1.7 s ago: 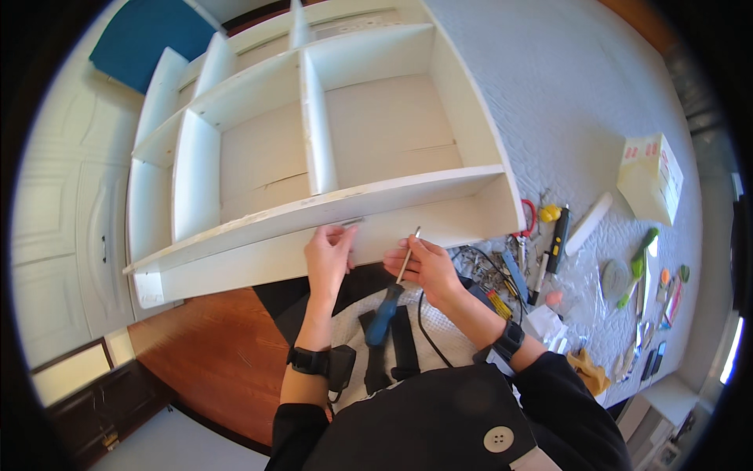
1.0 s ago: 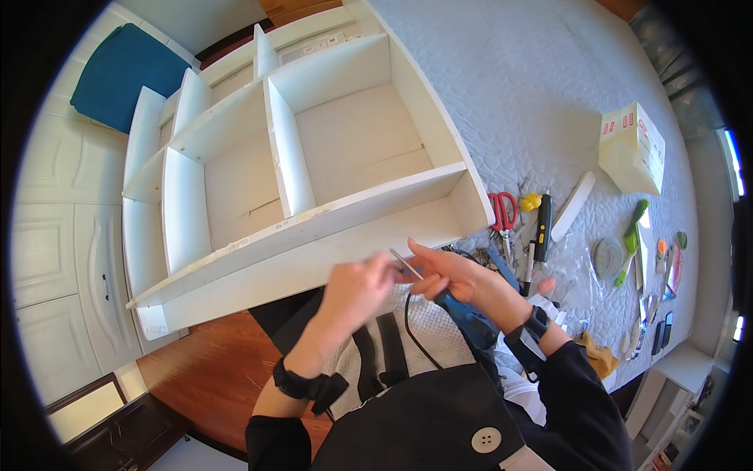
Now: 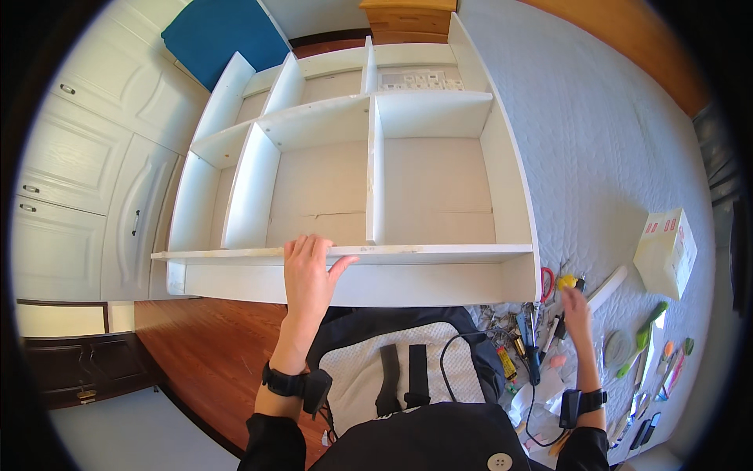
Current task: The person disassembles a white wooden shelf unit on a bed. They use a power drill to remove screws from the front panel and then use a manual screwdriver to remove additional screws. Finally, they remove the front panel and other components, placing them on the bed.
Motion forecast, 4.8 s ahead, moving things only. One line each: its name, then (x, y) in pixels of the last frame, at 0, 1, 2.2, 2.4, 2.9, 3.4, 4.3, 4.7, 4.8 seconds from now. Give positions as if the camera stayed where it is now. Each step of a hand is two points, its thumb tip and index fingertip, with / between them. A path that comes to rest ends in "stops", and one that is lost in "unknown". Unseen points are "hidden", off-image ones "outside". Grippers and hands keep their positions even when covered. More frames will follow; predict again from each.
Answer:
white wooden shelf unit: (365, 159) (310, 173) (308, 181) (312, 183) (336, 167) (348, 156) stops
long white board with screw holes: (347, 252) (314, 256) (289, 245) (299, 246) (330, 251) (299, 176) hidden hidden hidden
narrow white front panel: (353, 283) (353, 283) (326, 278) (333, 279) (345, 281) (290, 249) (682, 165) (684, 216) (690, 228)
white side panel with sticker: (504, 153) (504, 153) (496, 132) (497, 131) (502, 145) (509, 146) (560, 195) (555, 157) (554, 155)
left hand: (352, 259)/(330, 250) (368, 264)/(348, 248) (221, 303)/(252, 291) (240, 295)/(257, 290) (219, 297)/(239, 287) (171, 295)/(186, 285) (600, 350)/(604, 268) (271, 240)/(292, 235) (252, 248)/(272, 246)
right hand: (565, 293)/(566, 289) (378, 235)/(402, 249) (543, 229)/(551, 246) (546, 226)/(557, 244) (535, 227)/(535, 239) (547, 225)/(543, 229) (671, 259)/(673, 253) (710, 256)/(707, 250) (719, 257)/(715, 249)

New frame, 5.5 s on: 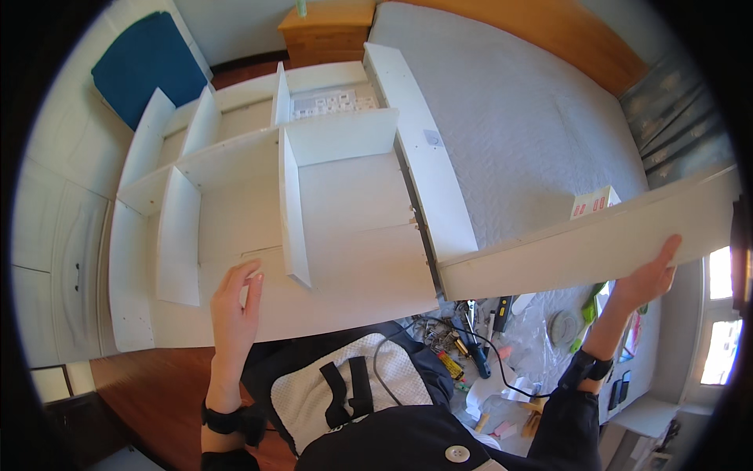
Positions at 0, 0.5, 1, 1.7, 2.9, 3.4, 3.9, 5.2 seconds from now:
long white board with screw holes: hidden hidden hidden (613, 138) (556, 38) (458, 51) (427, 116) (402, 131)
narrow white front panel: (612, 241) (640, 176) (644, 182) (643, 169) (667, 157) (657, 199) (620, 205) (539, 150)
white side panel with sticker: (426, 147) (453, 124) (462, 121) (452, 104) (431, 104) (431, 104) (431, 104) hidden
left hand: (259, 276)/(256, 266) (269, 282)/(265, 273) (247, 293)/(251, 286) (330, 150)/(340, 136) (551, 2)/outside outside (385, 65)/(380, 67) unknown
right hand: (666, 233)/(673, 229) (687, 147)/(695, 146) (681, 166)/(685, 164) (663, 153)/(646, 128) (662, 182)/(631, 137) (694, 226)/(655, 176) (689, 227)/(664, 198) (492, 147)/(496, 124)

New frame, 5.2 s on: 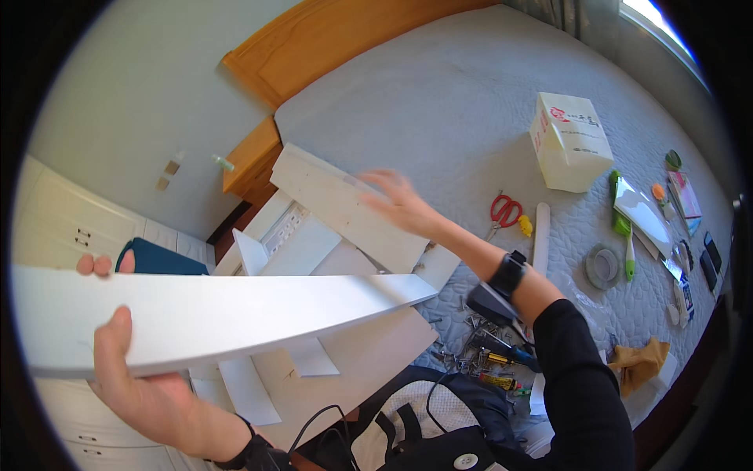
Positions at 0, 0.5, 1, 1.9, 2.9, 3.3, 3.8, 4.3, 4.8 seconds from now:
narrow white front panel: (224, 316) (290, 377) (303, 389) (253, 362) (295, 392) (338, 411) (349, 411) (357, 411) (272, 417)
white side panel with sticker: hidden (360, 186) (365, 190) (436, 270) (359, 188) (347, 177) (354, 180) (343, 173) (349, 181)
left hand: (111, 312)/(95, 266) (181, 435)/(135, 414) (200, 453)/(180, 428) (112, 388)/(91, 346) (180, 441)/(147, 424) outside/(180, 470) outside/(219, 467) outside/(248, 466) (192, 467)/(179, 439)
right hand: (365, 205)/(363, 178) (426, 229)/(438, 231) (432, 221)/(441, 234) (436, 242)/(436, 230) (417, 236)/(411, 215) (421, 234)/(416, 213) (424, 231)/(418, 211) (427, 227)/(419, 209) (424, 222)/(426, 202)

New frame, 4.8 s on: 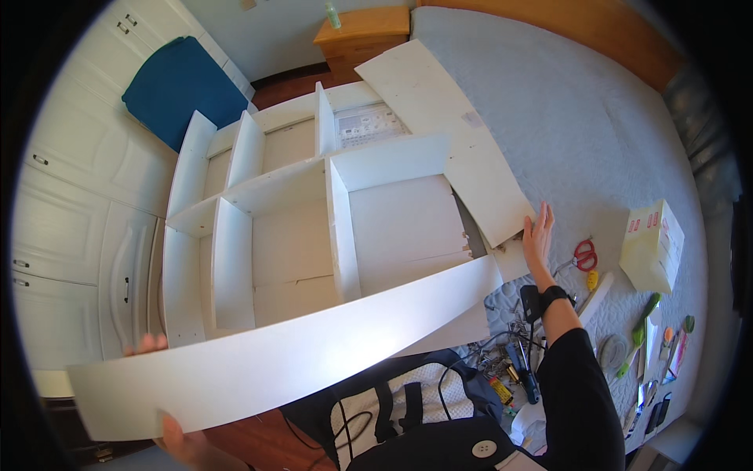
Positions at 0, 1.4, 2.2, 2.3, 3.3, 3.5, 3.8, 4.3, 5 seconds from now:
narrow white front panel: (306, 359) (671, 165) (643, 200) (642, 199) (656, 233) (663, 268) (596, 334) (701, 133) (445, 320)
white side panel with sticker: (473, 120) (509, 130) (492, 121) (492, 121) (492, 121) (494, 119) (496, 122) (499, 120) (517, 128)
left hand: (154, 417)/(135, 348) (219, 376)/(212, 362) (239, 346)/(235, 348) (238, 350)/(235, 354) (220, 304)/(205, 299) (269, 293)/(247, 277) (401, 357)/(365, 283) unknown
right hand: (529, 214)/(540, 198) (664, 158)/(670, 164) (641, 192)/(645, 190) (641, 194)/(646, 189) (633, 236)/(634, 224) (564, 261)/(561, 257) (567, 283)/(577, 273) (594, 240)/(588, 233) (525, 246)/(515, 245)

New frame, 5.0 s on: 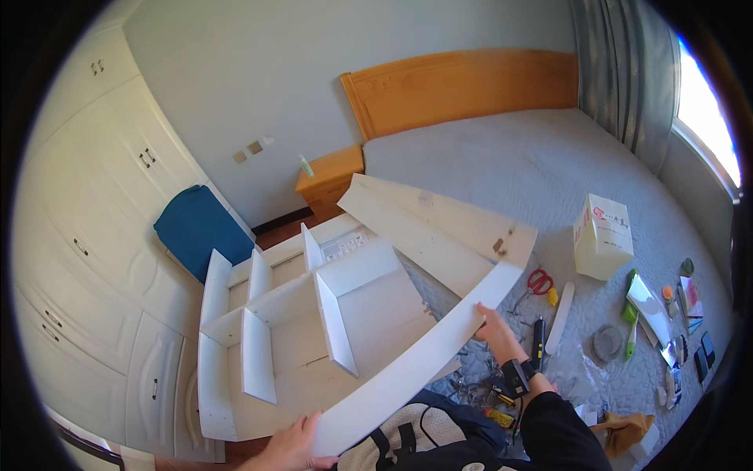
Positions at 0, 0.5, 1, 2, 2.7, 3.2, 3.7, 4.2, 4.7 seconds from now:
white wooden shelf unit: (300, 318) (300, 318) (300, 318) (302, 336) (300, 346) (258, 325) (240, 285) (226, 224) (232, 179)
narrow white front panel: (418, 363) (488, 278) (511, 273) (395, 203) stops
white side panel with sticker: (441, 214) (405, 175) (407, 182) (402, 182) (402, 182) (402, 182) (402, 182) hidden hidden
white side panel with cam holes: (214, 341) (214, 341) (214, 341) (208, 355) (210, 352) (199, 349) (163, 336) (159, 256) (188, 113)
left hand: (341, 461)/(321, 414) (511, 358)/(478, 341) (429, 386)/(416, 371) (276, 437)/(282, 435) (278, 399)/(278, 406) (259, 394)/(252, 386) (201, 297)/(196, 310) (91, 203)/(92, 200) (116, 154)/(120, 150)
right hand: (480, 298)/(473, 301) (501, 255)/(501, 265) (522, 258)/(529, 274) (450, 338)/(456, 347) (365, 376)/(368, 363) (370, 358)/(370, 346) (340, 245)/(358, 244) (317, 135)/(325, 138) (323, 100)/(335, 107)

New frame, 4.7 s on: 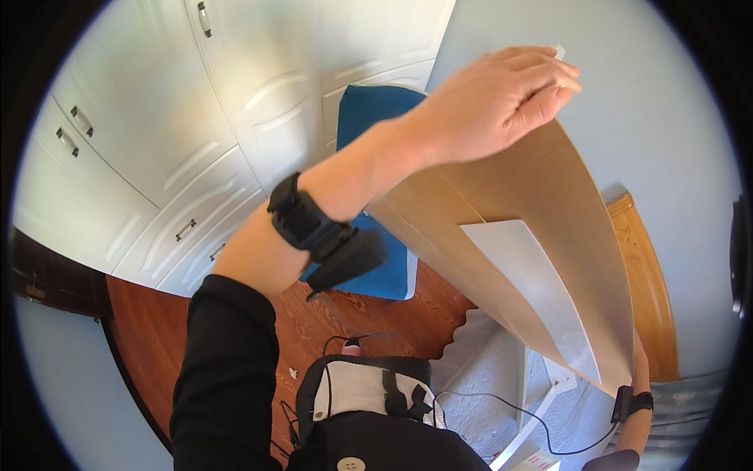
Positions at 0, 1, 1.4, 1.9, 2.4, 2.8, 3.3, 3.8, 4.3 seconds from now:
white wooden shelf unit: (518, 224) (578, 215) (568, 181) (561, 178) (579, 194) (575, 205) (573, 232) (519, 240) (505, 221)
white side panel with cam holes: (557, 53) (515, 55) (528, 110) (551, 145) (544, 118) (527, 120) (522, 103) (516, 92) (483, 133)
left hand: (572, 108)/(567, 86) (587, 58)/(577, 69) (637, 68)/(602, 87) (647, 81)/(625, 100) (633, 82)/(617, 89) (631, 78)/(606, 81) (614, 70)/(605, 75) (610, 67)/(598, 75) (611, 80)/(603, 79)
right hand: (619, 329)/(612, 338) (623, 322)/(632, 314) (611, 196)/(630, 177) (600, 189)/(601, 178) (567, 332)/(578, 303) (591, 339)/(597, 315) (538, 455)/(547, 445) (490, 410)/(507, 404) (533, 216)/(549, 191)

